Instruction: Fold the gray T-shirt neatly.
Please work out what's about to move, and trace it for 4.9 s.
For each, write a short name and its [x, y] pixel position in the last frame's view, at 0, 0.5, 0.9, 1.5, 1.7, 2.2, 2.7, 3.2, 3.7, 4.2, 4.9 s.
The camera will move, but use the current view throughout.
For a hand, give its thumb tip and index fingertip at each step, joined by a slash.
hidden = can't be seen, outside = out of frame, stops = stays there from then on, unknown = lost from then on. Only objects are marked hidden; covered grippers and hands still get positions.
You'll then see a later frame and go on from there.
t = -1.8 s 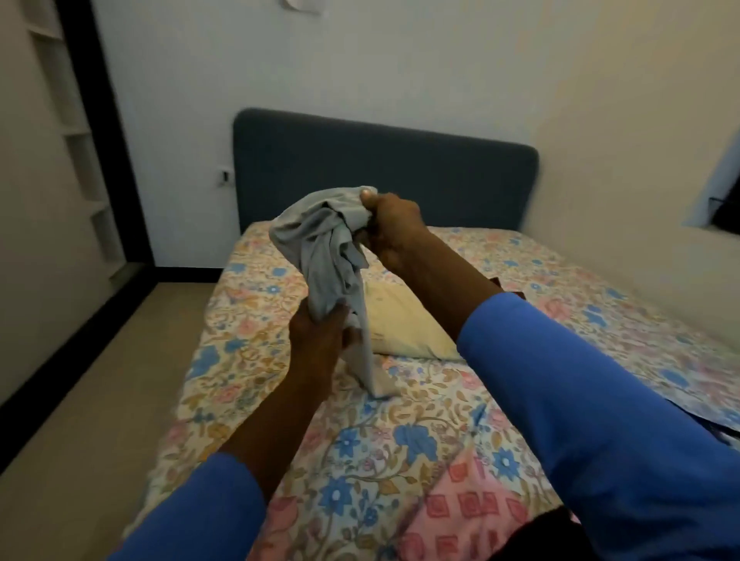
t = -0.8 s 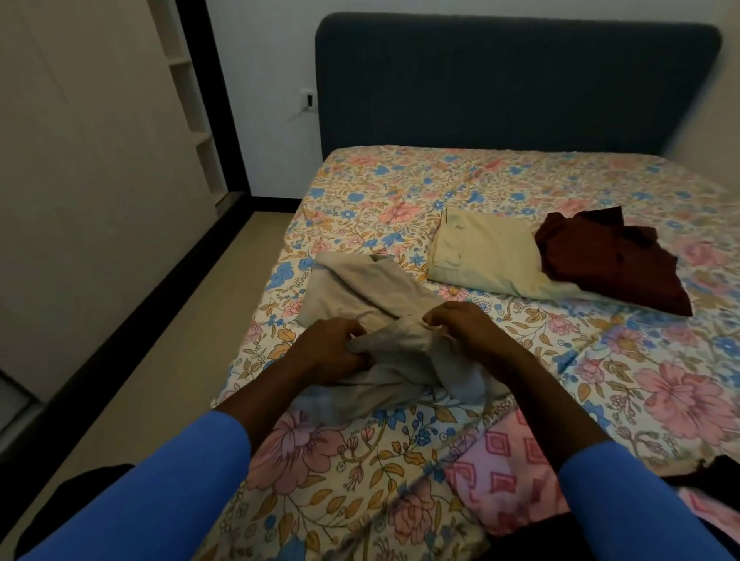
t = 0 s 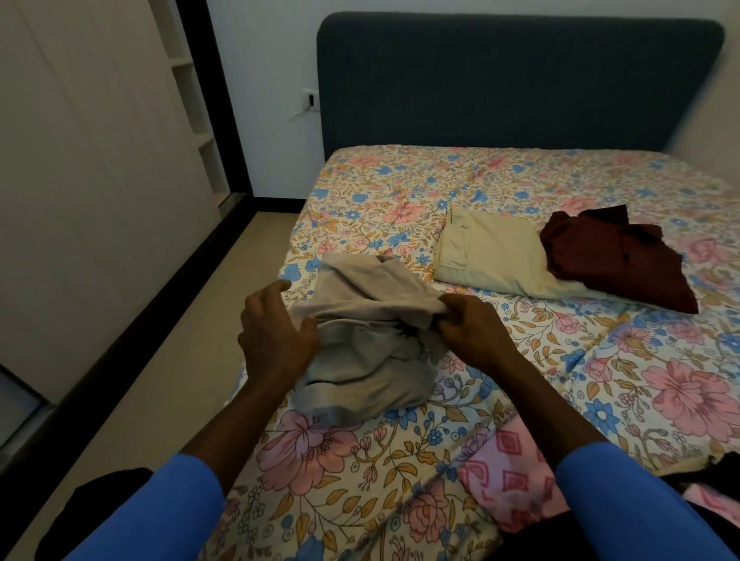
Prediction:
gray T-shirt: [368, 341] [352, 334] [338, 346] [330, 360] [318, 339] [310, 138] [418, 161] [432, 209] [454, 14] [445, 368] [425, 379]
left hand: [322, 315]/[300, 283] [307, 270]/[304, 276] [276, 340]/[241, 305] [332, 302]/[336, 305] [302, 232]/[302, 235] outside outside [285, 48]/[284, 63] outside [287, 386]/[287, 397] [309, 357]/[283, 331]
right hand: [430, 312]/[424, 308] [403, 322]/[400, 281] [357, 363]/[351, 348] [369, 310]/[356, 291] [365, 243]/[356, 247] outside outside [585, 38]/[612, 26] outside [684, 500]/[704, 482] [513, 389]/[507, 368]

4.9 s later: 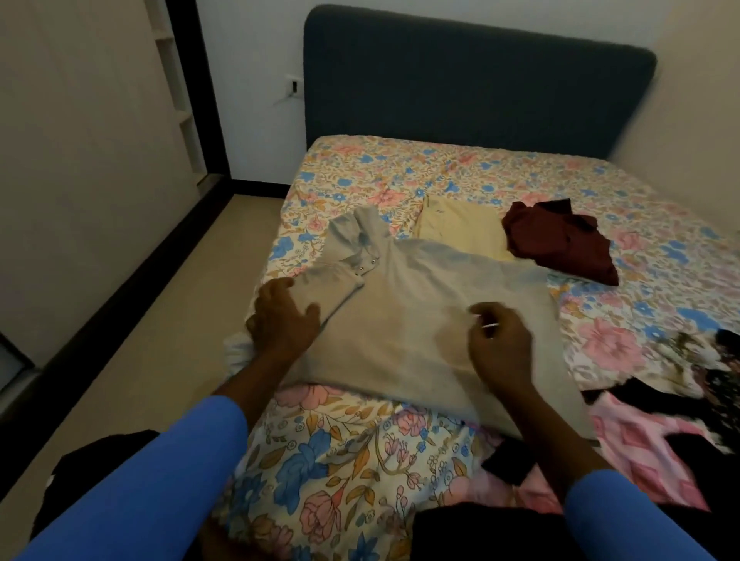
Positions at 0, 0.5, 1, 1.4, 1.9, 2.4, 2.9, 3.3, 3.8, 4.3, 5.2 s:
gray T-shirt: [410, 324] [371, 324] [325, 313] [348, 306] [388, 314] [430, 286] [483, 132] [424, 274] [406, 340] [406, 356] [379, 352]
left hand: [315, 306]/[292, 285] [294, 276]/[292, 282] [241, 282]/[242, 297] [244, 282]/[241, 281] [318, 373]/[321, 363] [291, 248]/[294, 249] unknown
right hand: [479, 325]/[475, 310] [335, 241]/[353, 244] [275, 201]/[280, 209] [279, 276]/[292, 277] [463, 388]/[474, 365] [585, 297]/[571, 304] unknown

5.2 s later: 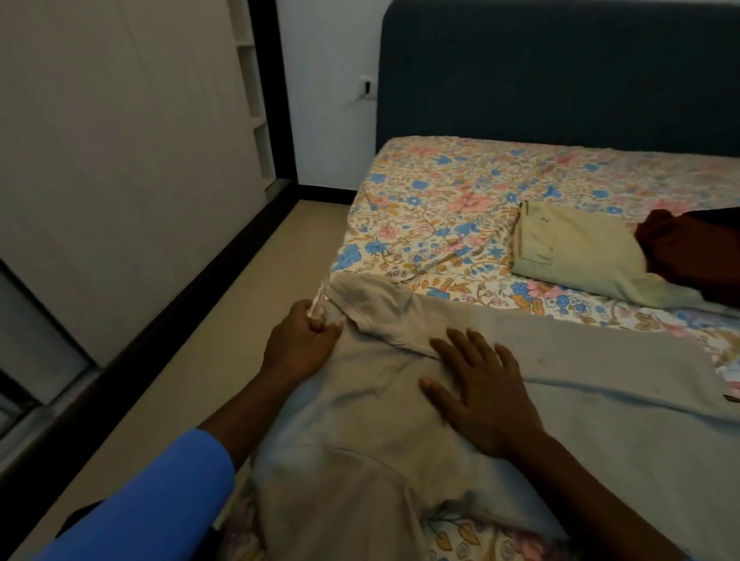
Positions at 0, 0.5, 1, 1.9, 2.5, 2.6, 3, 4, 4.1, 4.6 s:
gray T-shirt: [474, 411] [446, 407] [433, 393] [460, 409] [479, 420] [477, 419] [463, 420] [461, 423] [459, 422] [493, 431]
left hand: [344, 322]/[320, 311] [290, 302]/[293, 305] [311, 298]/[313, 284] [316, 289]/[311, 296] [312, 360]/[308, 322] [318, 368]/[319, 329] [329, 322]/[324, 287] [287, 331]/[285, 347] [283, 331]/[272, 341] [251, 502]/[291, 455]
right hand: [428, 380]/[434, 337] [421, 374]/[430, 337] [337, 317]/[349, 289] [372, 361]/[387, 335] [379, 376]/[379, 347] [380, 374]/[370, 347] [397, 303]/[396, 317] [322, 388]/[346, 339] [320, 390]/[344, 341] [447, 498]/[425, 455]

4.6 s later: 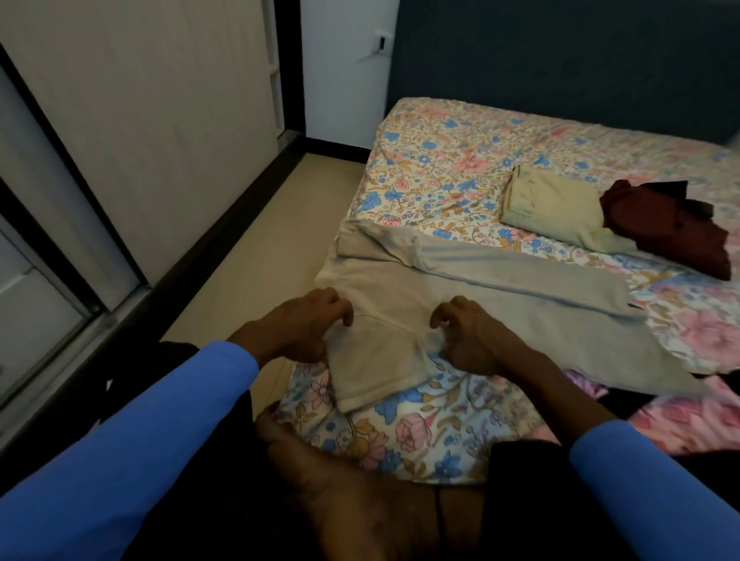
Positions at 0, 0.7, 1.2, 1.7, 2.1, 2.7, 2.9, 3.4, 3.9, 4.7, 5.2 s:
gray T-shirt: [480, 310] [475, 278] [466, 266] [469, 271] [475, 272] [468, 269] [480, 272] [483, 274] [490, 273] [466, 271] [474, 275]
left hand: [319, 351]/[344, 325] [342, 247]/[352, 249] [407, 235]/[410, 223] [488, 302]/[489, 288] [538, 303]/[531, 287] [548, 270]/[538, 270] [555, 269]/[547, 277] [545, 272]/[533, 264] [562, 313]/[542, 288] [519, 279]/[508, 268] [541, 311]/[540, 305]
right hand: [447, 349]/[434, 327] [556, 294]/[560, 294] [511, 300]/[515, 264] [604, 312]/[622, 302] [645, 312]/[647, 316] [617, 279]/[620, 263] [630, 281]/[627, 281] [629, 294]/[626, 297] [592, 279]/[591, 272] [619, 283]/[644, 298] [644, 309]/[656, 297]

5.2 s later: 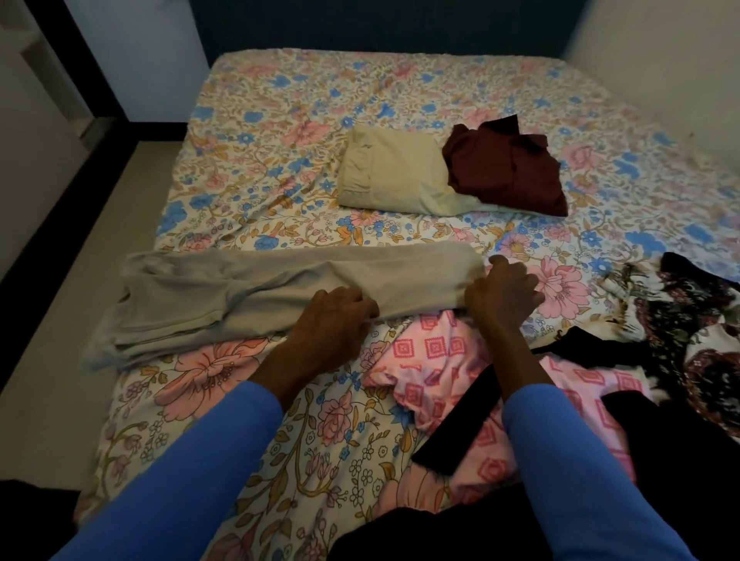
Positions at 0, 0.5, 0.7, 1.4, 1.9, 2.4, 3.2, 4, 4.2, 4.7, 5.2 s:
gray T-shirt: [301, 291] [311, 290] [299, 289] [277, 297] [287, 292] [237, 294] [249, 294] [156, 289] [163, 299] [153, 298] [158, 170]
left hand: [378, 319]/[379, 309] [132, 303]/[120, 291] [128, 292]/[129, 295] [304, 318]/[295, 290] [310, 318]/[301, 290] [257, 299]/[260, 291] [222, 275]/[209, 270] [79, 309]/[85, 322] [71, 318]/[106, 325] [87, 297]/[82, 292] [53, 158]/[161, 176]
right hand: [484, 280]/[494, 262] [270, 283]/[272, 271] [261, 275]/[262, 266] [383, 273]/[400, 263] [444, 253]/[453, 254] [274, 287]/[286, 275] [350, 285]/[364, 289] [105, 265]/[111, 249] [86, 325]/[89, 311] [180, 286]/[227, 285] [152, 177]/[149, 140]

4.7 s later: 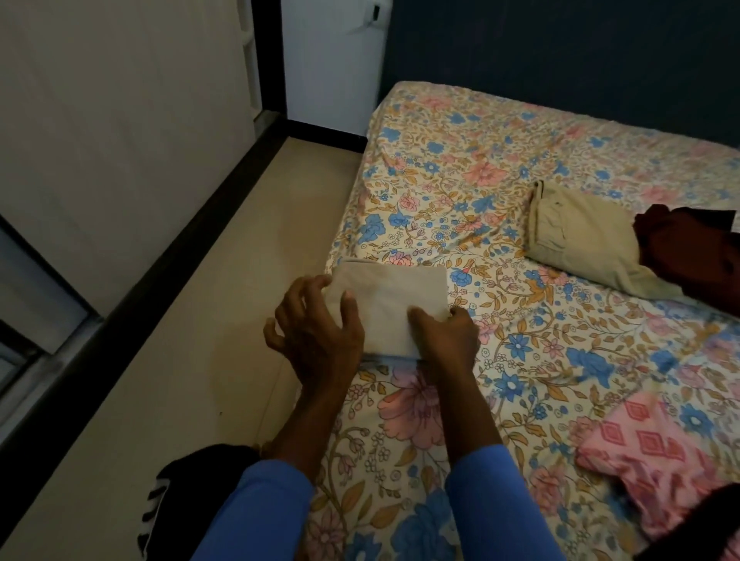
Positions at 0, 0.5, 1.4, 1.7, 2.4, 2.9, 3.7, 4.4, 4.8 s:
gray T-shirt: [387, 309] [522, 220] [512, 381] [504, 374] [503, 379] [512, 377] [509, 381] [507, 379] [516, 379]
left hand: [353, 297]/[340, 288] [451, 193]/[496, 219] [479, 364]/[476, 357] [487, 389]/[483, 374] [489, 385]/[485, 377] [495, 386]/[500, 379] [501, 403]/[501, 368] [505, 362]/[500, 362] [517, 382]/[515, 353]
right hand: [410, 305]/[435, 311] [521, 227]/[522, 192] [541, 363]/[542, 390] [501, 384]/[501, 402] [495, 398]/[509, 403] [501, 394]/[513, 400] [508, 395]/[511, 398] [518, 394]/[524, 388] [516, 391]/[526, 384]

